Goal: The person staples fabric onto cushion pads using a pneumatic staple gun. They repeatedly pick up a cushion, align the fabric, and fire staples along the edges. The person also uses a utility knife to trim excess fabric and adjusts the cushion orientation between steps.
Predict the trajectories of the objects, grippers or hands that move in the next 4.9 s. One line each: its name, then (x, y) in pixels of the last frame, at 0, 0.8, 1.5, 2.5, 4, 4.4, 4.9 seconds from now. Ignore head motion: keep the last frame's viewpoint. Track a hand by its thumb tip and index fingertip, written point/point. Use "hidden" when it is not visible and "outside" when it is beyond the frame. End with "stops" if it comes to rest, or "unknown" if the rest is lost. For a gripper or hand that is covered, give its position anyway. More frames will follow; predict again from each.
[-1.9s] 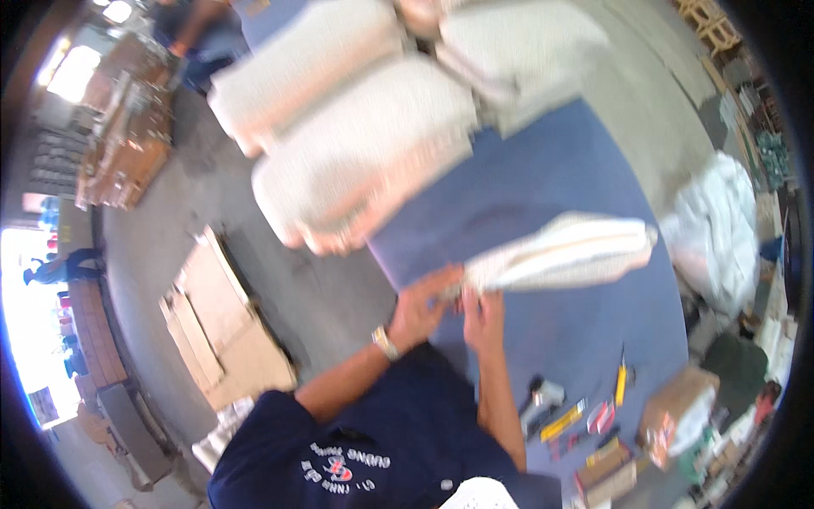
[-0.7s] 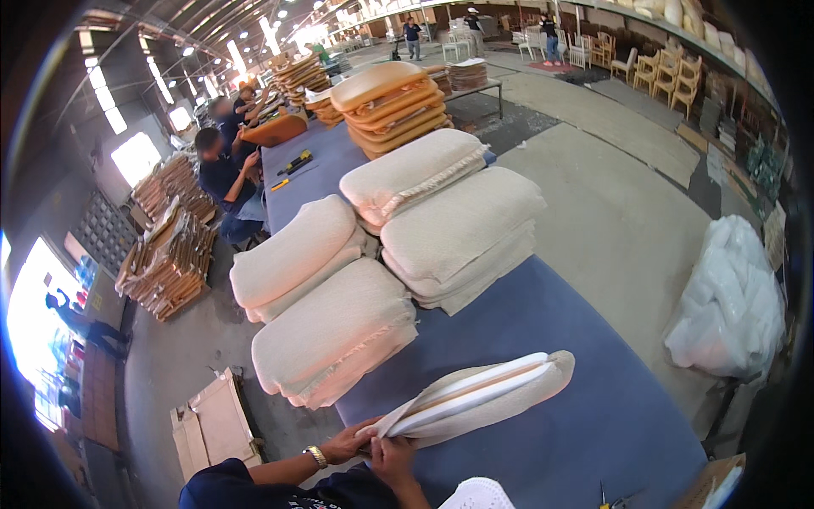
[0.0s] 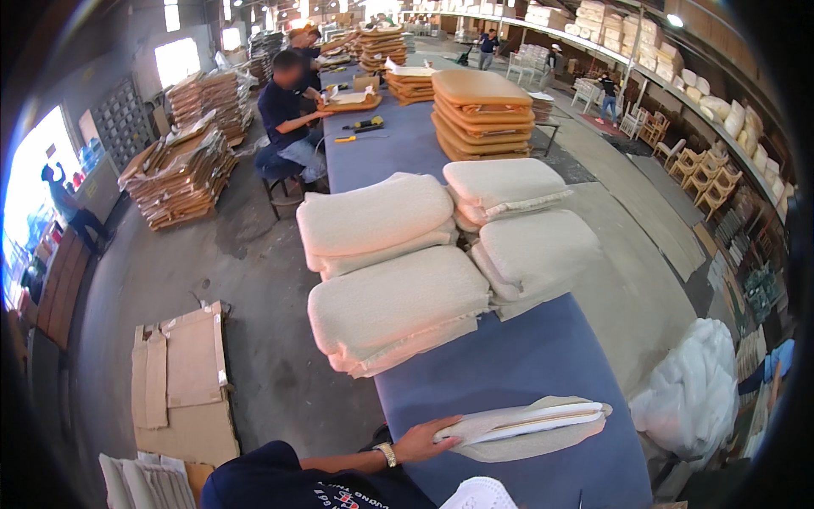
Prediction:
beige fabric-covered cushion: (524, 426) (517, 435) (510, 435) (514, 430) (515, 434) (509, 449) (474, 448)
silver pneumatic staple gun: hidden outside (473, 486) (459, 473) (459, 478) outside outside
left hand: (458, 441)/(460, 415) (459, 450)/(459, 420) (454, 460)/(460, 422) (438, 452)/(464, 418) (435, 454)/(459, 421) (431, 467)/(472, 449) (375, 443)/(414, 440)
right hand: (497, 506)/(514, 506) outside (457, 488)/(477, 461) (446, 474)/(467, 447) (443, 483)/(468, 459) outside (486, 465)/(526, 467)

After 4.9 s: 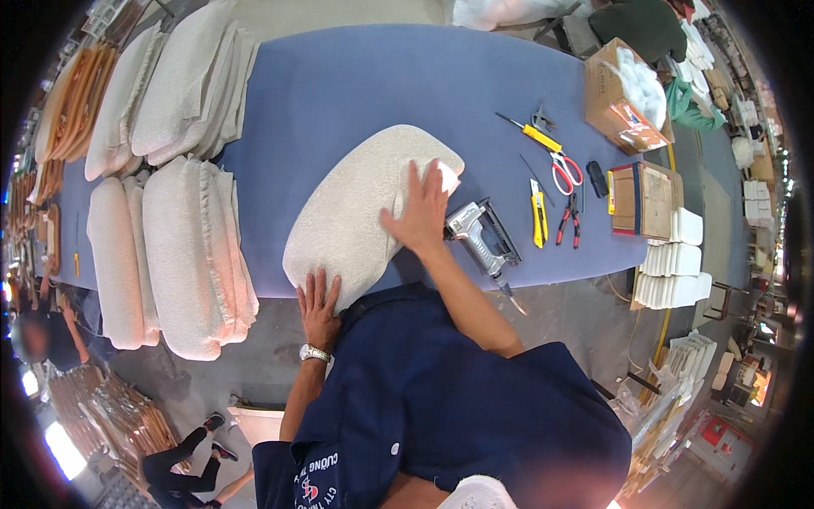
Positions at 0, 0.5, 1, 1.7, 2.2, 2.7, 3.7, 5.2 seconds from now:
beige fabric-covered cushion: (366, 214) (367, 209) (349, 217) (374, 226) (396, 258) (412, 262) (405, 264) (368, 259)
left hand: (336, 311)/(337, 275) (328, 309)/(335, 275) (293, 310)/(300, 278) (399, 167)/(399, 146) (437, 260)/(461, 247) (435, 274)/(457, 253) (455, 250)/(459, 248) (299, 211)/(298, 194)
right hand: (391, 210)/(416, 166) (434, 187)/(451, 201) (460, 242)/(463, 236) (428, 234)/(430, 244) (429, 281)/(434, 287) (429, 276)/(432, 281) (429, 275)/(433, 278) (456, 283)/(457, 296)

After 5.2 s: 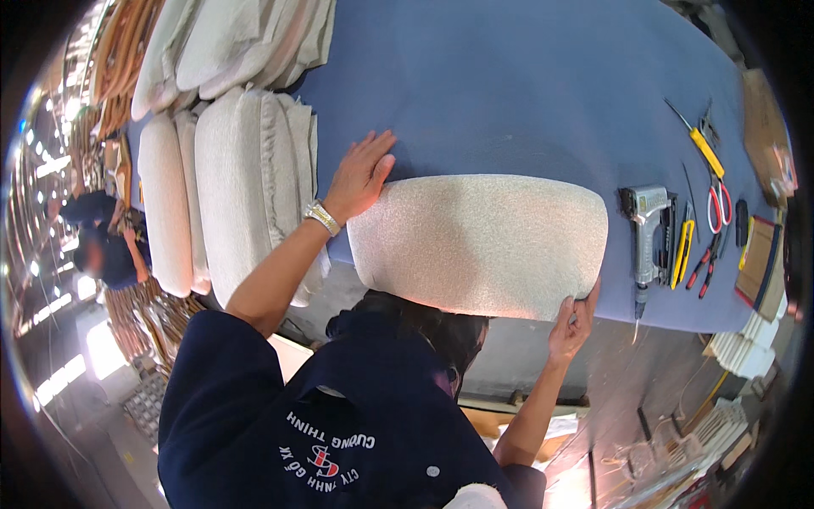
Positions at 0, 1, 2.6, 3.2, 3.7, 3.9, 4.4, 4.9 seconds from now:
beige fabric-covered cushion: (480, 244) (522, 182) (497, 140) (488, 195) (523, 250) (531, 260) (534, 277) (522, 249)
left hand: (401, 165)/(403, 141) (471, 211)/(472, 130) (412, 205)/(383, 123) (513, 159)/(534, 125) (529, 286)/(562, 278) (537, 288)/(569, 276) (549, 289)/(583, 280) (504, 271)/(544, 293)
right hand: (572, 298)/(567, 312) (643, 221)/(636, 208) (582, 151)/(558, 168) (515, 246)/(506, 242) (515, 309)/(504, 308) (509, 301)/(502, 306) (525, 306)/(522, 307) (538, 305)/(536, 299)

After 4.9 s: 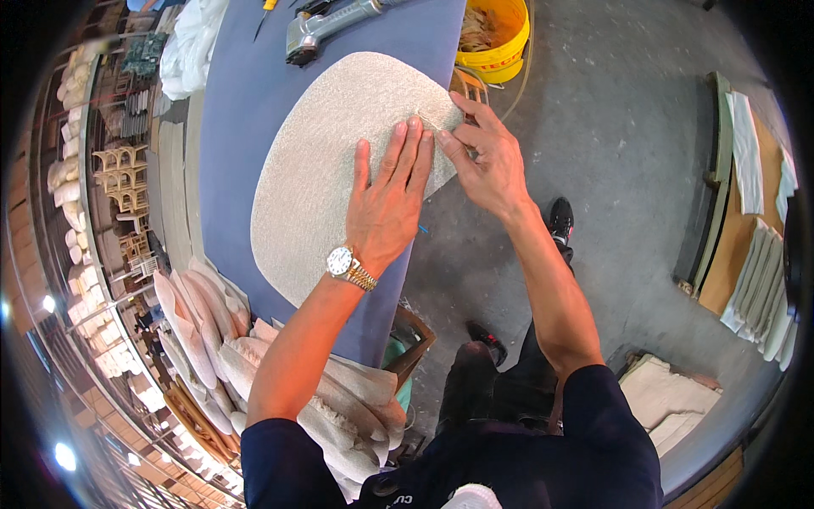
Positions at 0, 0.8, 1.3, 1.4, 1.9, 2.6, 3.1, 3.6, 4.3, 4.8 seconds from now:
beige fabric-covered cushion: (346, 172) (356, 162) (358, 157) (359, 158) (315, 167) (272, 195) (292, 158) (280, 152) (303, 165) (304, 165)
silver pneumatic staple gun: (328, 23) (328, 23) (328, 23) (328, 23) (328, 23) (328, 23) (328, 23) (328, 23) outside (318, 30)
left hand: (407, 187)/(425, 132) (401, 199)/(430, 143) (399, 201)/(428, 146) (400, 202)/(427, 148) (313, 206)/(313, 105) (276, 89)/(285, 87) (319, 80)/(301, 81) (334, 85)/(293, 84) (358, 96)/(315, 76) (354, 126)/(311, 75)
right hand: (441, 140)/(449, 142) (445, 154)/(445, 163) (438, 157)/(432, 171) (440, 155)/(434, 168) (343, 126)/(354, 143) (291, 92)/(307, 107) (353, 93)/(358, 114) (358, 38)/(362, 38) outside (335, 77)/(332, 39)

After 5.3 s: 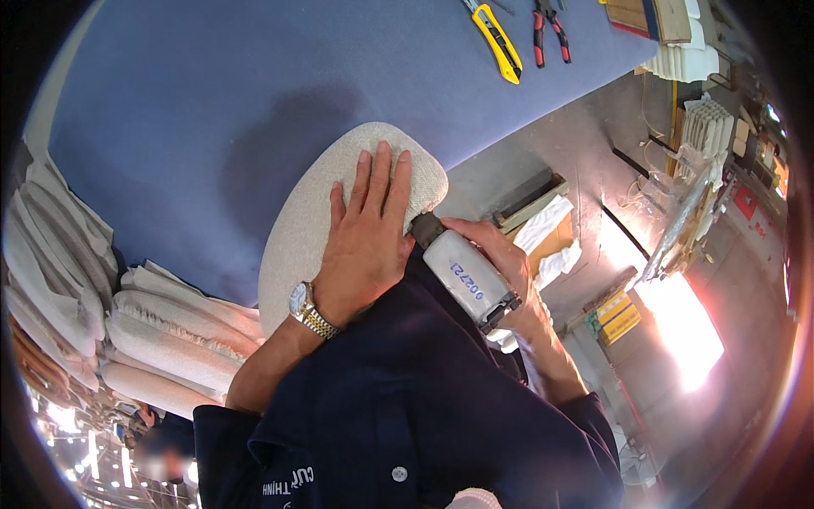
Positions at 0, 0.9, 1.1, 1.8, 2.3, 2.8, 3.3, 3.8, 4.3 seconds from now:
beige fabric-covered cushion: (343, 229) (339, 241) (339, 236) (347, 254) (346, 251) (351, 243) (345, 245) (347, 231) (298, 236)
silver pneumatic staple gun: (464, 274) (447, 273) (440, 275) (452, 255) (436, 254) (445, 244) (508, 196) (468, 101) (468, 101)
left hand: (402, 235)/(403, 156) (378, 235)/(369, 162) (386, 235)/(378, 168) (384, 224)/(406, 175) (377, 226)/(403, 183) (387, 221)/(405, 177) (414, 223)/(379, 173) (284, 309)/(274, 311) (273, 356)/(259, 329)
right hand: (450, 287)/(450, 217) (434, 297)/(440, 233) (426, 296)/(437, 229) (438, 269)/(458, 221) (426, 265)/(438, 213) (432, 270)/(442, 200) (493, 218)/(502, 178) (402, 148)/(408, 108) (425, 13)/(397, 9)

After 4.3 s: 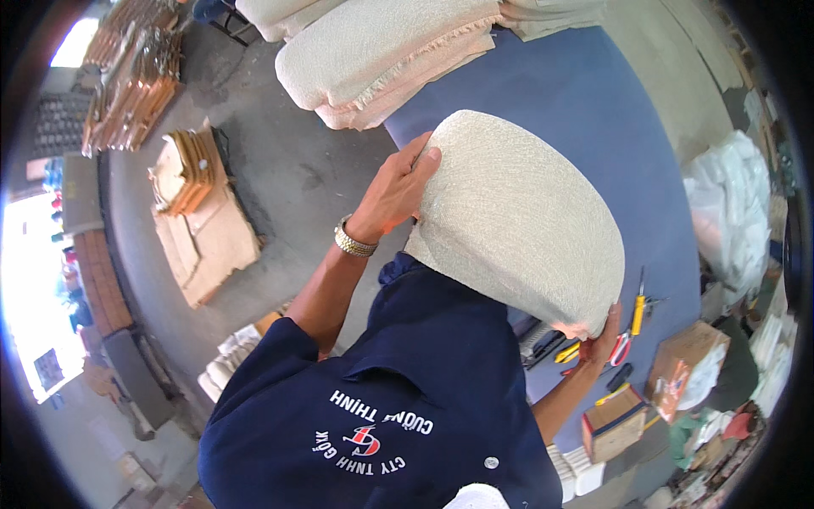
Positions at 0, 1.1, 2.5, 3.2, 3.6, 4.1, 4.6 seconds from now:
beige fabric-covered cushion: (519, 219) (530, 253) (540, 266) (539, 277) (539, 287) (534, 294) (539, 293)
silver pneumatic staple gun: (542, 341) (542, 341) (542, 341) (542, 341) (533, 327) (561, 372) (562, 352)
left hand: (438, 152)/(444, 143) (434, 175)/(435, 194) (593, 266)/(586, 264) (555, 291)/(582, 264) (558, 297)/(584, 270) (557, 308)/(583, 278) (554, 311)/(585, 283)
right hand: (615, 307)/(608, 292) (627, 284)/(621, 282) (587, 284)/(564, 284) (563, 307)/(557, 297) (522, 303)/(549, 309) (553, 366)/(556, 363) (545, 352)/(561, 351)

